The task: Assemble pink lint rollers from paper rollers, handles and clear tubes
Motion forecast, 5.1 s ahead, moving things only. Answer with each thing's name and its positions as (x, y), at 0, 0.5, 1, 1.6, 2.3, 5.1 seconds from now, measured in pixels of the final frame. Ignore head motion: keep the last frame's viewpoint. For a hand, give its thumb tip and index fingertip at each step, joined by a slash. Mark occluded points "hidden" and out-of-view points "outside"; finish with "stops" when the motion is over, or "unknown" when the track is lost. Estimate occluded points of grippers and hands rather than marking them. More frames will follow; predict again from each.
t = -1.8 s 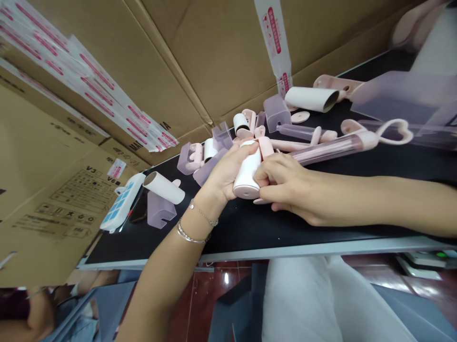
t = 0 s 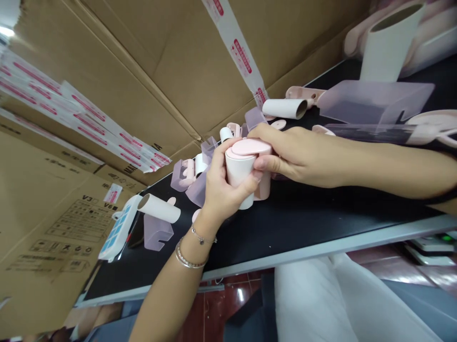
white paper roller: (241, 176) (223, 169) (232, 174) (239, 174) (248, 177) hidden
pink lint roller frame with clear tube handle: (264, 176) (298, 181) (296, 174) (298, 174) (277, 181) hidden
left hand: (262, 169)/(243, 142) (221, 144)/(229, 147) (231, 146)/(238, 144) (242, 150)/(244, 144) (267, 166)/(249, 147) (286, 191)/(287, 159)
right hand: (246, 166)/(251, 154) (247, 149)/(248, 164) (250, 136)/(242, 149) (248, 139)/(259, 156) (249, 149)/(265, 153) unknown

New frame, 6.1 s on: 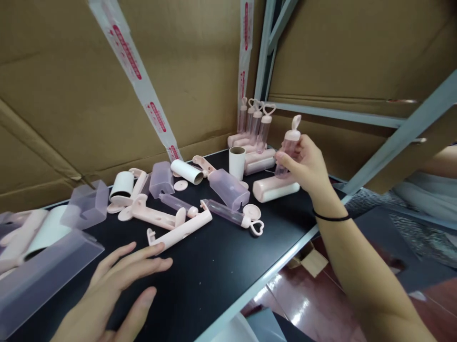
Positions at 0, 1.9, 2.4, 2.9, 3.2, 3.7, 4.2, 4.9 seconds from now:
white paper roller: (280, 192) hidden (232, 157) (136, 232) (119, 229) (412, 196) (323, 185) (268, 178)
pink lint roller frame with clear tube handle: (286, 160) hidden (265, 137) (197, 198) (176, 179) outside (349, 155) (282, 149)
translucent purple roller cover: (46, 277) (46, 277) (41, 176) (103, 253) (100, 237) (406, 196) (322, 184) (267, 176)
thin metal tool: (292, 181) (292, 181) (292, 181) (292, 181) (292, 181) (292, 181) (307, 208) (304, 237)
left hand: (141, 293)/(154, 265) (72, 200)/(81, 187) (65, 216)/(78, 191) (126, 256)/(125, 205) (162, 262)/(132, 217) (298, 216)/(298, 209) (323, 219)/(321, 218) (276, 127)/(272, 124)

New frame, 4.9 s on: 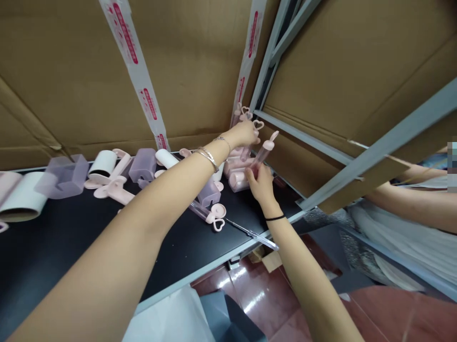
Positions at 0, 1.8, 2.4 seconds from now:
assembled pink lint roller with cover: (244, 150) (193, 138) (111, 125)
left hand: (256, 140)/(255, 136) outside/(133, 84) unknown

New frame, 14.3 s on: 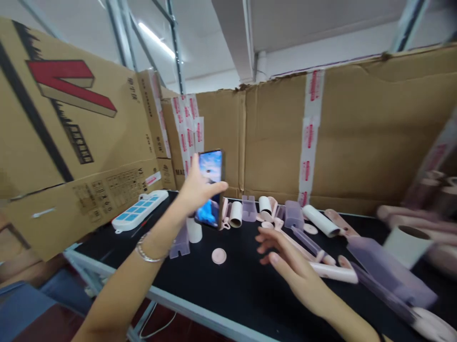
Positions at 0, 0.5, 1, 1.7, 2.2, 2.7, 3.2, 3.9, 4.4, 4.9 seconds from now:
black smartphone: (208, 189) (271, 225) (263, 233) (270, 229) (272, 228) (266, 229) (265, 228) (214, 234) (150, 240) (155, 243)
left hand: (221, 185)/(197, 155) (249, 204)/(256, 201) (246, 211)/(257, 210) (263, 244)/(265, 216) (273, 248)/(262, 209) (250, 212)/(266, 216) (249, 215)/(261, 211) (200, 205)/(209, 207) (157, 212)/(159, 215) unknown
right hand: (269, 253)/(259, 232) (270, 232)/(265, 224) (264, 256)/(263, 225) (267, 249)/(269, 219) (273, 232)/(270, 223) (273, 234)/(266, 221) (273, 233)/(267, 220) (285, 229)/(266, 235) (280, 233)/(265, 241) (281, 232)/(266, 240)

